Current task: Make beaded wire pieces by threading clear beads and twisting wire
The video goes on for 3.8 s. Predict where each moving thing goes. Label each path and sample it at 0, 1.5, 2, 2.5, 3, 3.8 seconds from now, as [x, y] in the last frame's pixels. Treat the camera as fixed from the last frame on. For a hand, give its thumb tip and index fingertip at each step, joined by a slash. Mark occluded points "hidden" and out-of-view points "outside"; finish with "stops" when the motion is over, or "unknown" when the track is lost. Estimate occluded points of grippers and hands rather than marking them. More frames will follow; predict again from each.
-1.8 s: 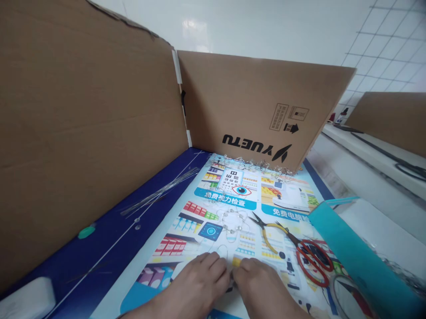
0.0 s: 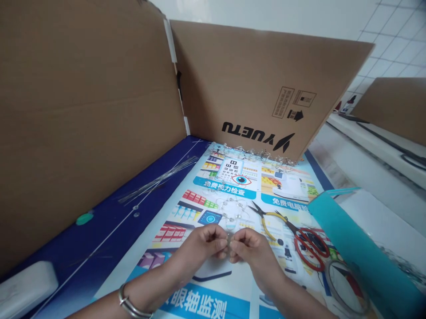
left hand: [228, 240]/[226, 244] [235, 316]/outside [212, 299]/[222, 294] [212, 267]/[214, 273] [217, 271]/[216, 278] [218, 249]/[222, 257]
right hand: [233, 242]/[235, 245] [249, 248]/[253, 252] [251, 315]/[253, 308] [237, 295]/[242, 292] [244, 277]/[243, 282] [240, 254]/[237, 259]

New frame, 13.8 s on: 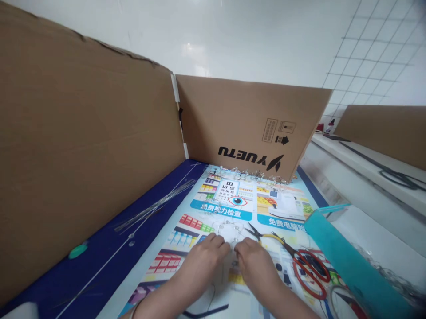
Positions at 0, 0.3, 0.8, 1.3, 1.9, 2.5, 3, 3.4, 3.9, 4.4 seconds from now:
left hand: [220, 254]/[226, 256] [222, 244]/[228, 245] [229, 247]/[228, 246] [230, 247]/[228, 248] [230, 249]/[230, 247] [231, 247]/[232, 246] [229, 245]/[231, 251] [225, 242]/[228, 247] [209, 218]/[210, 223] [216, 226]/[218, 228]
right hand: [244, 254]/[237, 257] [235, 249]/[235, 248] [235, 245]/[236, 247] [235, 245]/[237, 247] [233, 247]/[236, 249] [234, 246]/[236, 249] [233, 249]/[235, 250] [235, 247]/[235, 245] [263, 253]/[258, 234] [261, 244]/[253, 230]

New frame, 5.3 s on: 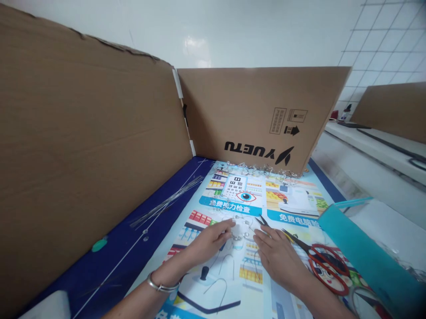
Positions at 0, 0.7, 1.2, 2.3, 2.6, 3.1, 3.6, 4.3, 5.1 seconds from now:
left hand: [232, 234]/[237, 230] [222, 215]/[220, 221] [223, 209]/[223, 215] [252, 251]/[256, 256] [252, 256]/[258, 259] [251, 251]/[253, 259] [252, 252]/[254, 259] [252, 252]/[254, 259] [231, 219]/[231, 224]
right hand: [261, 249]/[253, 237] [267, 243]/[262, 229] [268, 242]/[263, 231] [259, 258]/[254, 264] [258, 258]/[258, 270] [257, 259]/[257, 269] [255, 259]/[257, 269] [254, 261]/[254, 274] [271, 245]/[269, 228]

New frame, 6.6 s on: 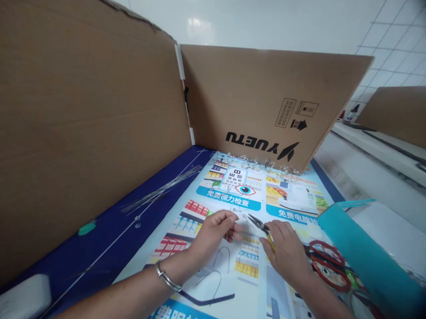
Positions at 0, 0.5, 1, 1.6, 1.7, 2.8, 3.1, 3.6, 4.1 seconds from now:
yellow-handled pliers: [268, 233] [263, 243] [264, 244] [265, 243] [265, 243] [254, 193] [270, 182] [255, 181] [233, 165]
right hand: [263, 238]/[265, 225] [259, 248]/[259, 234] [259, 249]/[260, 235] [260, 246]/[262, 236] [260, 246]/[262, 236] [249, 195]/[255, 191] [268, 180]/[273, 181] [250, 181]/[256, 181] [231, 168]/[235, 165]

